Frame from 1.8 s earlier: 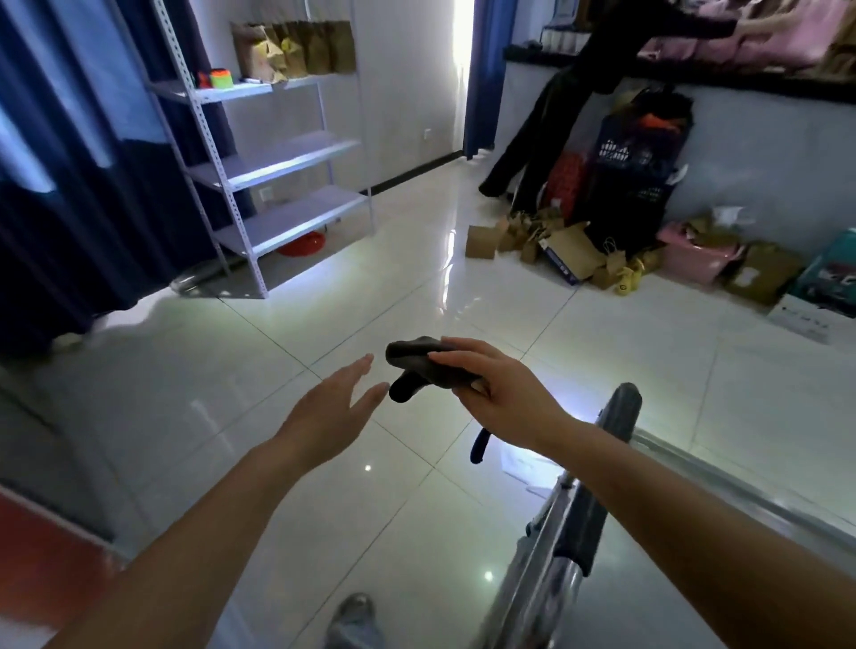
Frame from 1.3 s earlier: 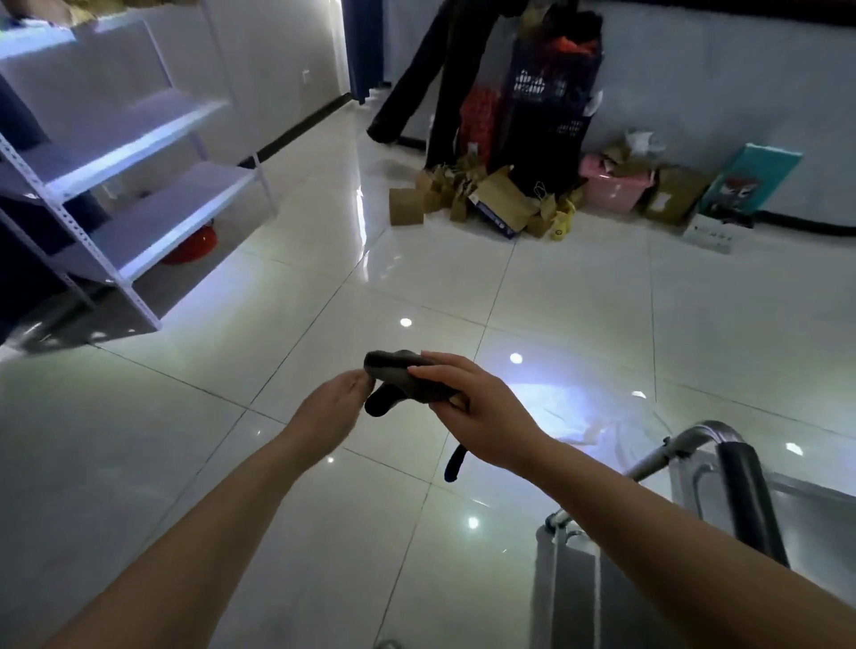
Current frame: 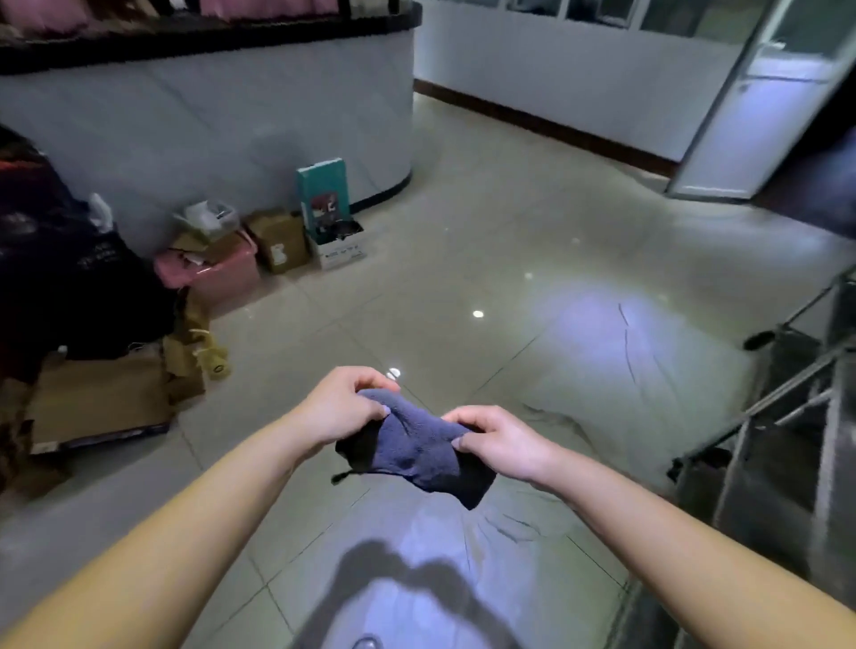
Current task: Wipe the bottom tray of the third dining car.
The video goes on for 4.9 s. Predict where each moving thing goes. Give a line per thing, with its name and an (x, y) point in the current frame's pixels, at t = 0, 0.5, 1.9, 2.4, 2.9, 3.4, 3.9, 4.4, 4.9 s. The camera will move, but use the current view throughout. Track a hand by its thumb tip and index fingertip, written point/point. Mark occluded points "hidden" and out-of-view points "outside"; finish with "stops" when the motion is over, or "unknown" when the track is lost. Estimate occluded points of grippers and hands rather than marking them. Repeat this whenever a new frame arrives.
gray and yellow two-sided cloth: (416, 450) (548, 335) (705, 374) (697, 509) (683, 545) (724, 554) (696, 517) (726, 533) (684, 580)
left hand: (382, 411)/(397, 397) (543, 313)/(557, 301) (697, 369)/(710, 377) (690, 495)/(693, 500) (681, 508)/(704, 494) (678, 508)/(705, 492) (677, 510)/(704, 492) (676, 506)/(704, 502) (674, 532)/(701, 532)
right hand: (462, 443)/(437, 438) (572, 321)/(556, 307) (672, 374)/(707, 370) (690, 521)/(711, 510) (651, 526)/(677, 542) (711, 543)/(737, 546) (678, 515)/(697, 508) (710, 523)/(732, 524) (669, 564)/(693, 577)

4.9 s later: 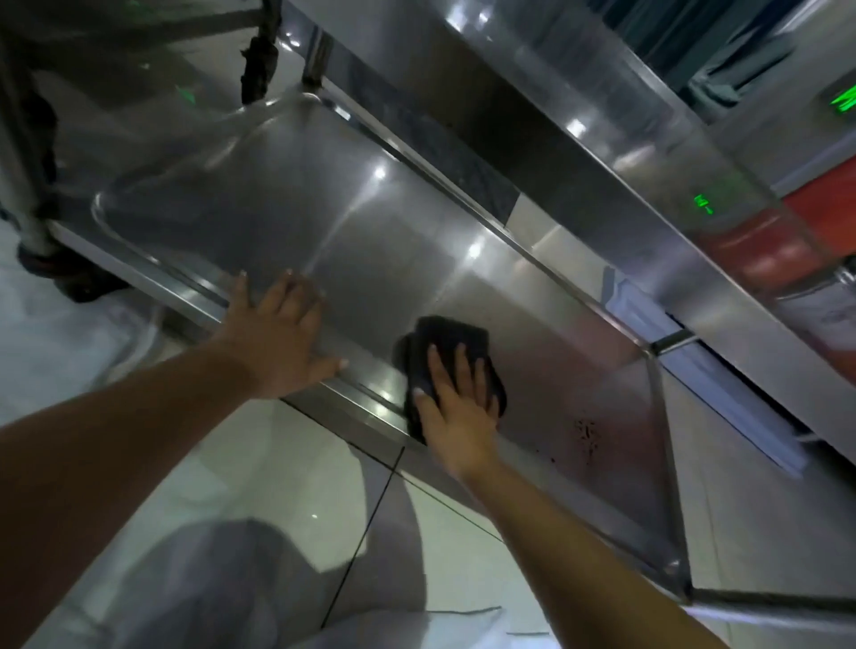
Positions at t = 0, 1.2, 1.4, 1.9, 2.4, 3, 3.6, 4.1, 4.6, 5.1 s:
gray and yellow two-sided cloth: (452, 369) (494, 382) (538, 441) (598, 439) (564, 443) (619, 447) (568, 461) (413, 346) (418, 357) (365, 336)
left hand: (345, 354)/(324, 287) (386, 370)/(379, 314) (394, 386)/(410, 337) (428, 406)/(425, 339) (435, 407)/(428, 344) (430, 407)/(430, 339) (378, 383)/(342, 337) (361, 380)/(340, 315) (316, 364)/(296, 294) (238, 389)/(238, 316)
right hand: (419, 388)/(432, 345) (467, 399)/(475, 352) (515, 468)/(526, 422) (576, 447)/(590, 413) (541, 470)/(551, 422) (592, 448)/(602, 421) (547, 485)/(557, 443) (380, 373)/(387, 325) (382, 385)/(398, 334) (355, 381)/(344, 329)

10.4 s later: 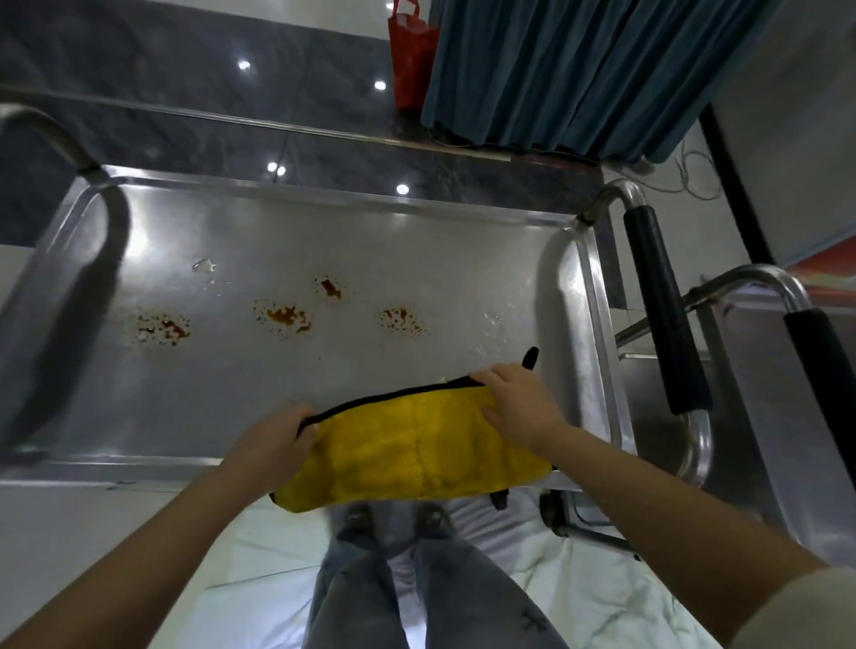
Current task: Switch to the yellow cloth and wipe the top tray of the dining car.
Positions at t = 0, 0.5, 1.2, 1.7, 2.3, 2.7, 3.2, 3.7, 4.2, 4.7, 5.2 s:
gray and yellow two-sided cloth: (412, 444) (429, 444) (461, 452) (489, 419) (638, 268) (504, 442) (492, 407) (485, 404) (518, 364) (526, 303) (522, 274)
left hand: (315, 421)/(316, 428) (401, 407)/(411, 383) (495, 413)/(492, 371) (489, 334)/(490, 333) (535, 259)/(539, 243) (430, 462)/(442, 452) (448, 419)/(437, 367) (389, 413)/(351, 377) (435, 425)/(347, 368) (451, 418)/(362, 352) (440, 424)/(353, 361)
right hand: (484, 400)/(473, 368) (516, 451)/(537, 406) (538, 447)/(559, 443) (587, 373)/(597, 331) (741, 272)/(768, 197) (557, 458)/(542, 426) (529, 387)/(530, 348) (443, 422)/(457, 369) (486, 386)/(493, 340) (498, 310)/(507, 278) (496, 274)/(501, 247)

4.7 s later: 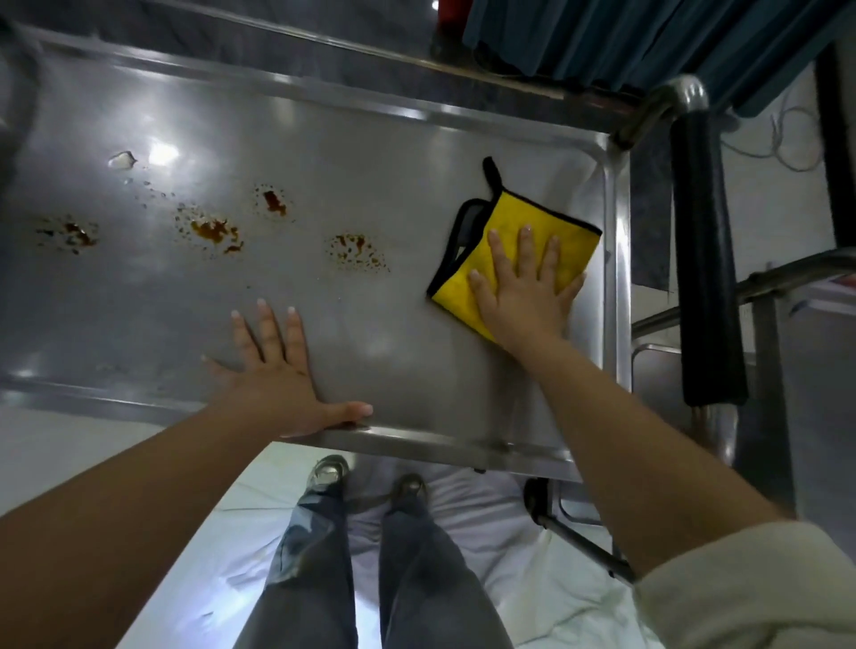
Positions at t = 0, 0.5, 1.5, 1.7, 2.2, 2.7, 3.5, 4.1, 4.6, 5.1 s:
gray and yellow two-sided cloth: (516, 265) (520, 226) (413, 231) (399, 250) (321, 255) (298, 262) (236, 257) (211, 237) (176, 190) (125, 312)
left hand: (376, 402)/(284, 302) (367, 406)/(278, 311) (261, 386)/(231, 309) (177, 370)/(149, 285) (158, 367)/(150, 301) (154, 352)/(155, 295) (147, 344)/(150, 296) outside outside outside
right hand: (476, 269)/(498, 230) (485, 223)/(499, 187) (378, 215)/(397, 192) (374, 245)/(391, 221) (265, 267)/(313, 222) (263, 287)/(274, 251) (201, 281)/(213, 249) (170, 237)/(211, 201) (137, 191)/(178, 157) (84, 324)/(133, 281)

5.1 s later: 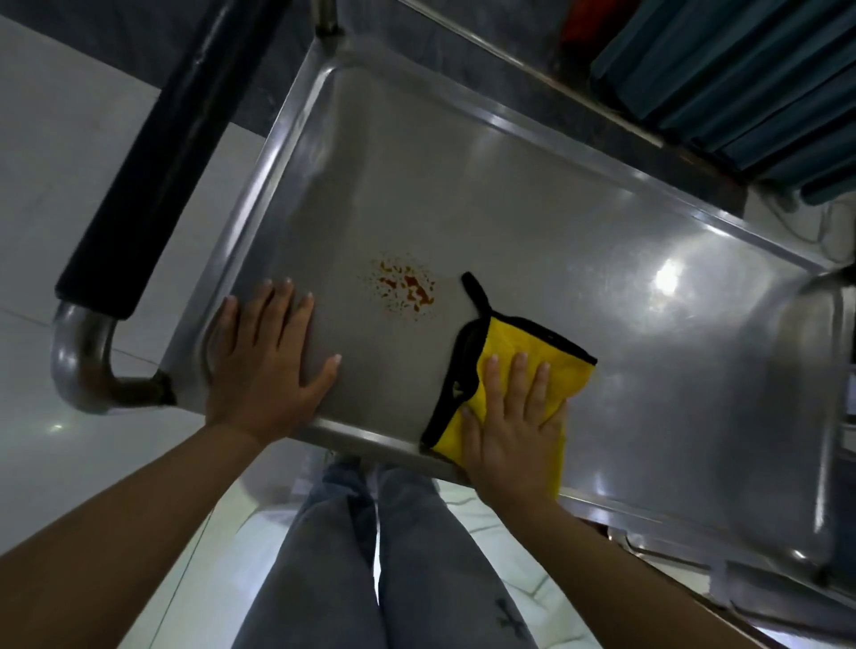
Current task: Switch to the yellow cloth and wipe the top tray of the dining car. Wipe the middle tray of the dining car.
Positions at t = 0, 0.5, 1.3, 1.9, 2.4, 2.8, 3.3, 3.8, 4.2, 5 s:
gray and yellow two-sided cloth: (510, 399) (496, 205) (411, 189) (350, 121) (369, 205) (456, 349) (444, 365) (559, 564) (536, 545) (500, 416)
left hand: (336, 356)/(301, 301) (330, 347)/(300, 294) (308, 309)/(274, 261) (292, 301)/(263, 260) (292, 294)/(269, 258) (316, 325)/(310, 285) (332, 329)/(326, 266) (432, 551)/(427, 479) (413, 519)/(403, 470) (433, 400)/(437, 360)
right hand: (471, 404)/(499, 362) (469, 200)/(474, 164) (357, 206)/(363, 157) (310, 144)/(301, 95) (327, 239)/(324, 184) (418, 378)/(445, 323) (416, 404)/(410, 352) (559, 616)/(547, 563) (534, 576)/(530, 533) (476, 413)/(483, 389)

